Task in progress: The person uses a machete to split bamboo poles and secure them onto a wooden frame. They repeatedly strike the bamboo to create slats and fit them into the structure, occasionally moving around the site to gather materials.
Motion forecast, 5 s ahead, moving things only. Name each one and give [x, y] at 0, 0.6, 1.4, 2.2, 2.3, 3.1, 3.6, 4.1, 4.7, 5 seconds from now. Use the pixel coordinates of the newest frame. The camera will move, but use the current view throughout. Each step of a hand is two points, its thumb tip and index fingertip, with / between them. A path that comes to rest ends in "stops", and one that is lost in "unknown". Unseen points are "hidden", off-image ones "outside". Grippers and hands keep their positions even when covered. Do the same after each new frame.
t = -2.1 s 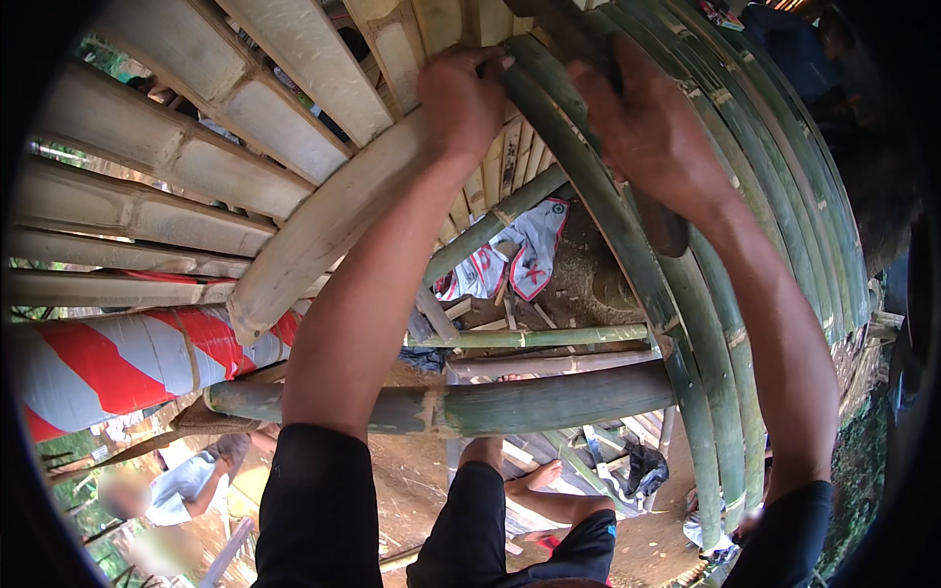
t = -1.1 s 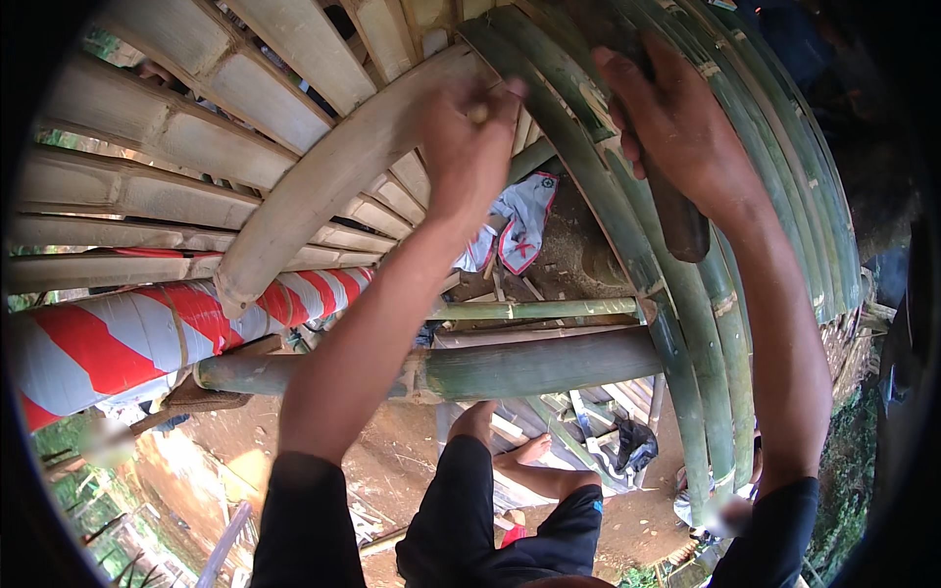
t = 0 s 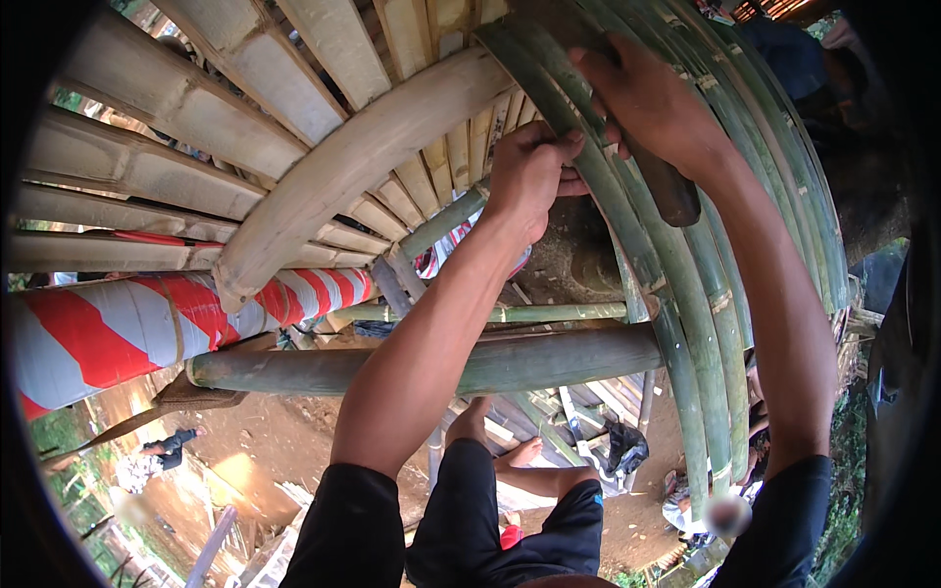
machete with dark wooden handle: [610, 81] [597, 94] [603, 90] [616, 101] [605, 107] [771, 163] [806, 219] stops
left hand: [582, 133]/[590, 137] [581, 140]/[587, 140] [591, 131]/[597, 137] [593, 132]/[603, 134] [590, 132]/[599, 135] [577, 129]/[581, 121] [549, 122]/[531, 99] [682, 271]/[692, 223] [473, 550]/[472, 523] [477, 529]/[475, 502]
right hand: [576, 55]/[598, 74] [565, 62]/[588, 94] [561, 61]/[586, 79] [570, 71]/[597, 88] [574, 74]/[601, 92] [779, 192]/[795, 167] [799, 362]/[813, 340] [730, 451]/[720, 447] [553, 576]/[549, 578] outside/[585, 587]

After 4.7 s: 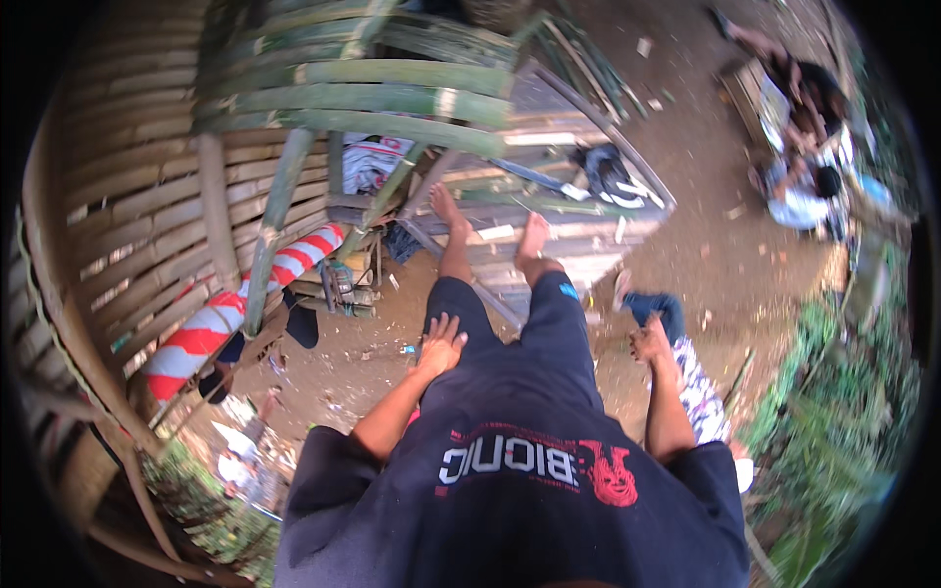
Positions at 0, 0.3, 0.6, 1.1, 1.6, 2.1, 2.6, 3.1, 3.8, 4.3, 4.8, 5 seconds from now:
left hand: [460, 326]/[448, 303] [467, 309]/[456, 289] [461, 314]/[453, 299] [429, 330]/[431, 324] [415, 345]/[421, 340] [378, 318]/[388, 317] [368, 320]/[380, 329] [370, 293]/[382, 303] [384, 298]/[395, 308] [384, 304]/[396, 313] stops
right hand: [629, 328]/[630, 333] [654, 321]/[650, 321] [648, 315]/[643, 309] [622, 302]/[619, 303] [583, 256]/[584, 250] [618, 318]/[618, 314] [622, 306]/[626, 320] [623, 354]/[617, 369] [623, 347]/[612, 364] [590, 319]/[582, 340] [582, 301]/[582, 323] [575, 284]/[579, 312]

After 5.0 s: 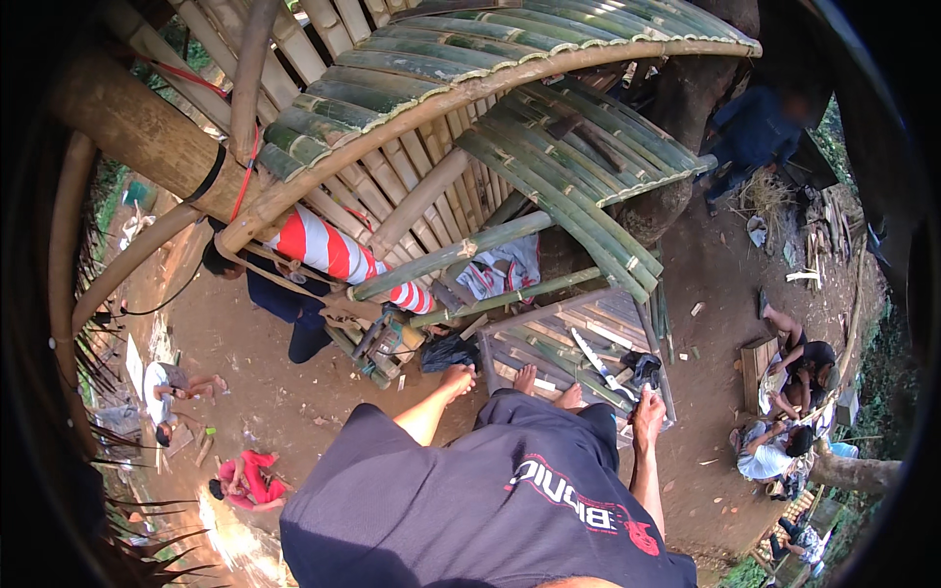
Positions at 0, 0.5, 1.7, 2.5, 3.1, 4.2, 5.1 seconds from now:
left hand: [473, 365]/[474, 378] [462, 380]/[465, 392] [499, 341]/[493, 353] [548, 420]/[544, 432] [524, 421]/[525, 431] [463, 429]/[466, 439] [482, 388]/[484, 395]
right hand: [649, 385]/[640, 408] [636, 384]/[632, 404] [619, 493]/[601, 505] [678, 457]/[669, 475] [667, 433]/[662, 453] [658, 393]/[637, 413] [636, 474]/[627, 484]

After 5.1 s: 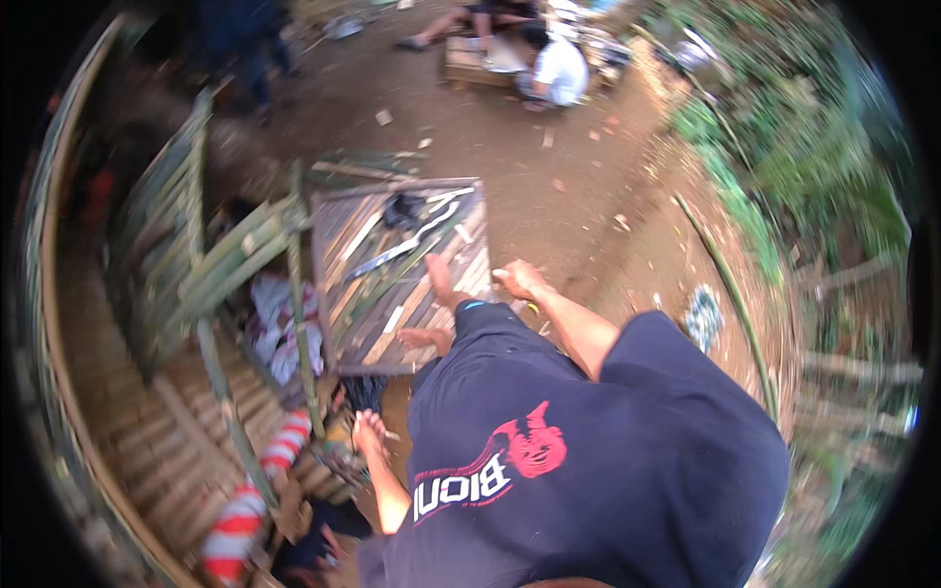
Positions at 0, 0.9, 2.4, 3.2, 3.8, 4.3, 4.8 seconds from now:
left hand: [362, 413]/[371, 410] [492, 412]/[499, 403] [463, 343]/[462, 322] [415, 327]/[405, 316] [435, 332]/[422, 329] [471, 307]/[457, 311] [438, 208]/[432, 200]
right hand: [497, 272]/[509, 280] [370, 226]/[383, 218] [338, 440]/[330, 427] [395, 496]/[384, 490] [353, 435]/[341, 436] [470, 429]/[465, 430] [622, 396]/[629, 393]

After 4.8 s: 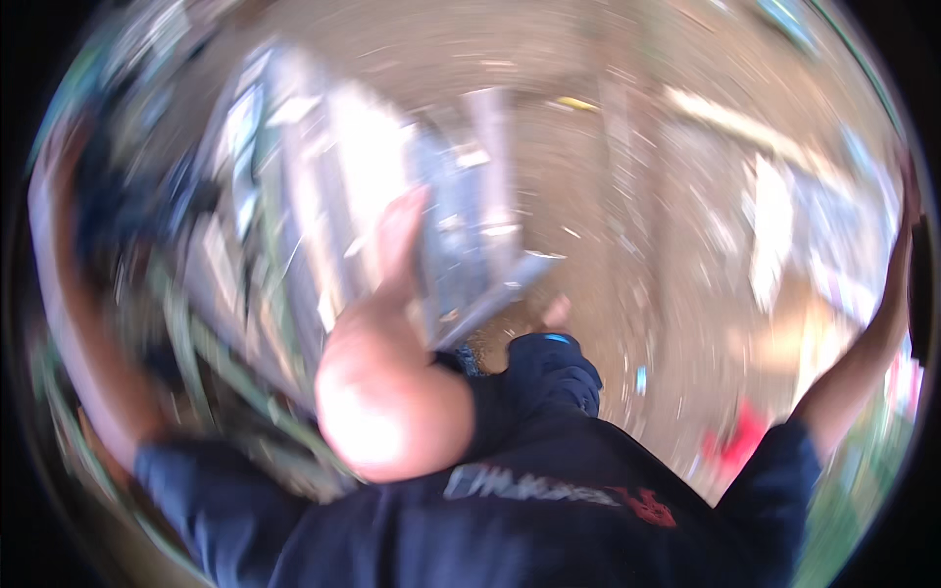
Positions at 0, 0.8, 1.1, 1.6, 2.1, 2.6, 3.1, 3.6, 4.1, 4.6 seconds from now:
bamboo slat table: [346, 220] [346, 220] [346, 220] [346, 220] [337, 238] [373, 230] [385, 242] [375, 237] [353, 205] [290, 211]
left hand: [101, 180]/[110, 173] [426, 446]/[424, 448] [348, 372]/[338, 366] [415, 312]/[420, 306] [422, 310]/[431, 300] [397, 334]/[414, 338] [399, 351]/[420, 357] [393, 344]/[409, 341] [384, 349]/[413, 338] [501, 301]/[501, 307]

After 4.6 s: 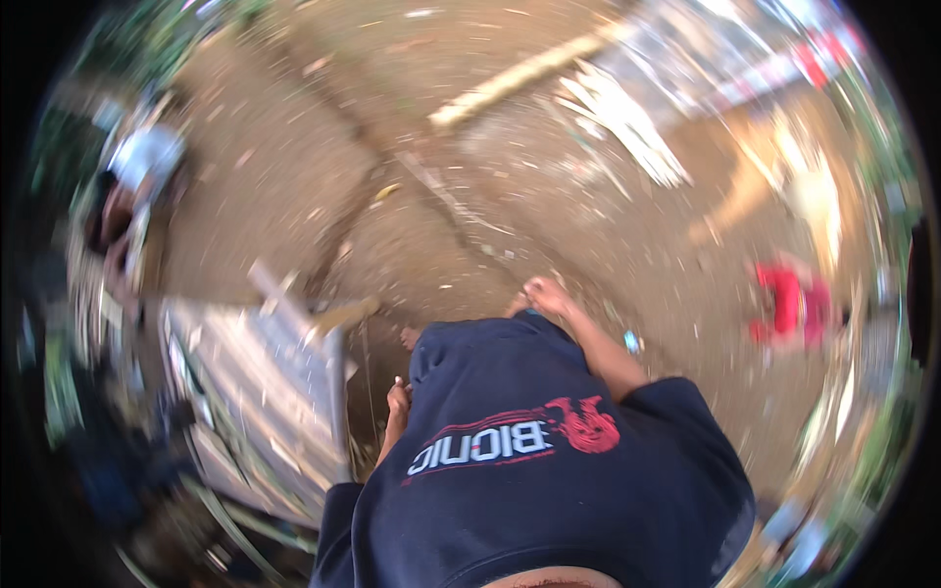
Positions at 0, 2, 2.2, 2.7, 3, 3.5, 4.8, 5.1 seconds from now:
left hand: [398, 369]/[410, 374] [634, 182]/[619, 176] [634, 184]/[620, 180] [634, 178]/[634, 183] stops
right hand: [526, 286]/[527, 290] [647, 177]/[651, 173] [642, 180]/[646, 177] [649, 158]/[649, 160] [642, 147]/[648, 138] [637, 160]/[642, 157] [654, 153]/[646, 162] [654, 156]/[655, 168]

